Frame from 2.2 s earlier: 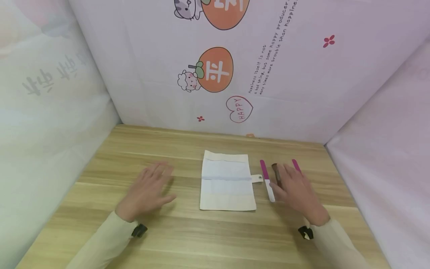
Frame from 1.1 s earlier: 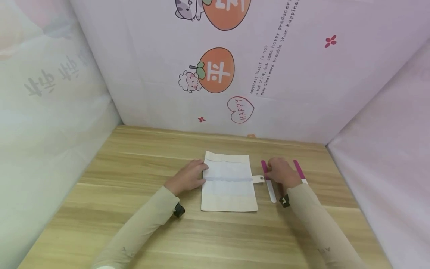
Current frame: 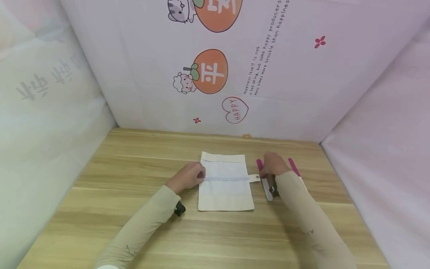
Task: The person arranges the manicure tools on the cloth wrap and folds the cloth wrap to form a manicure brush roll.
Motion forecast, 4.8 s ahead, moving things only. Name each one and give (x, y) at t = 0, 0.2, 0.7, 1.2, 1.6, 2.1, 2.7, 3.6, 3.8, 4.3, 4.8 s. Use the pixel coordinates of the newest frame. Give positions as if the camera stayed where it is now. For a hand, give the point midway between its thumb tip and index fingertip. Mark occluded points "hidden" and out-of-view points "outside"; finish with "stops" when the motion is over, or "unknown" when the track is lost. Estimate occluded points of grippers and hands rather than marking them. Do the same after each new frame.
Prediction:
pink and white nail file: (264, 180) (264, 180) (264, 179) (267, 175) (265, 167) (243, 159) (215, 151) (209, 154) (209, 156) (207, 162) (205, 169)
right hand: (266, 171) (267, 171) (267, 174) (271, 171) (269, 162) (246, 153) (219, 146) (214, 150) (215, 152) (212, 158) (211, 165)

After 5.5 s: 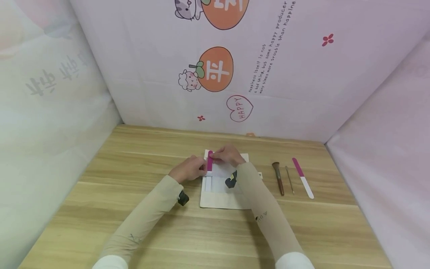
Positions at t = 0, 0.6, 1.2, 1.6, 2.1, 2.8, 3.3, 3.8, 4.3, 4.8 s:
pink and white nail file: (209, 171) (209, 175) (208, 177) (210, 181) stops
left hand: (209, 173) (209, 173) (209, 173) (212, 175) (219, 174) stops
right hand: (216, 157) (216, 159) (215, 164) (225, 159) (272, 155) (313, 166) (308, 169) (303, 173) stops

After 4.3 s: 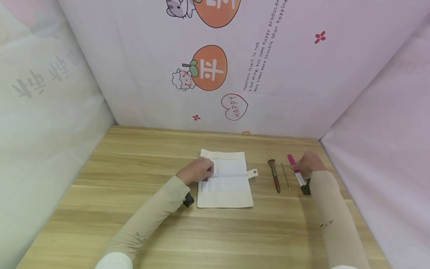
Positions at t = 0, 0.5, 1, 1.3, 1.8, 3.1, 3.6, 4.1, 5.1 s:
pink and white nail file: (298, 173) (297, 173) (297, 170) (296, 164) (277, 157) (224, 147) (220, 151) (218, 158) (216, 172)
right hand: (298, 169) (298, 170) (297, 166) (297, 157) (278, 149) (228, 140) (225, 144) (222, 152) (221, 163)

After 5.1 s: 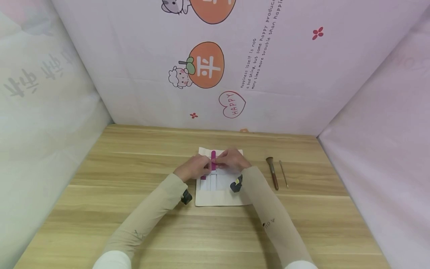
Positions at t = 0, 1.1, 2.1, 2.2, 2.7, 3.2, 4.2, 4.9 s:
pink and white nail file: (214, 170) (213, 176) stops
thin metal cuticle pusher: (284, 173) (284, 173) (284, 173) (284, 173) (284, 173) (282, 174) (281, 175) (273, 163)
right hand: (218, 162) (220, 162) (267, 153) (275, 154) (293, 166) (288, 169) (288, 170) (278, 155)

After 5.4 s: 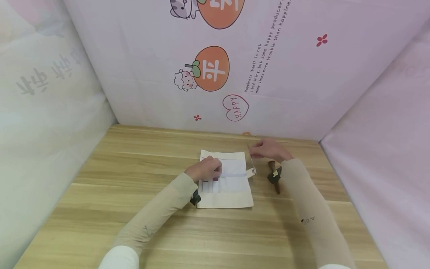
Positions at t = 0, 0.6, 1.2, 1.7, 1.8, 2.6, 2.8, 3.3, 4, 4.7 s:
thin metal cuticle pusher: (252, 159) (228, 154) (224, 158) (223, 166) (223, 168) (223, 173) (223, 174) (224, 178) (225, 181) (225, 184)
left hand: (223, 175) (223, 174) (223, 175) (223, 175) (223, 175) (224, 175) (224, 175) (224, 175) (225, 175) (233, 176)
right hand: (254, 152) (231, 145) (228, 149) (227, 158) (227, 160) (228, 164) (227, 164) (230, 166) (231, 171) (267, 158)

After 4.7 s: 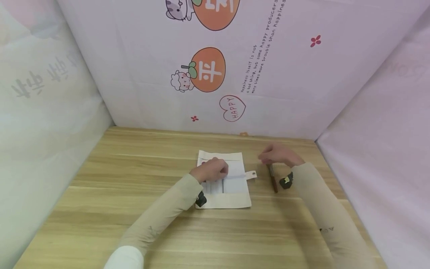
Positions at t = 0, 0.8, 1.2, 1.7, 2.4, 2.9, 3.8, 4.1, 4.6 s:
brown-handled brush: (273, 176) (273, 176) (272, 176) (272, 173) (256, 158) (237, 152) (228, 155) (226, 161) (226, 172)
right hand: (264, 158) (278, 170) (275, 172) (276, 167) (259, 151) (240, 145) (234, 147) (230, 154) (230, 165)

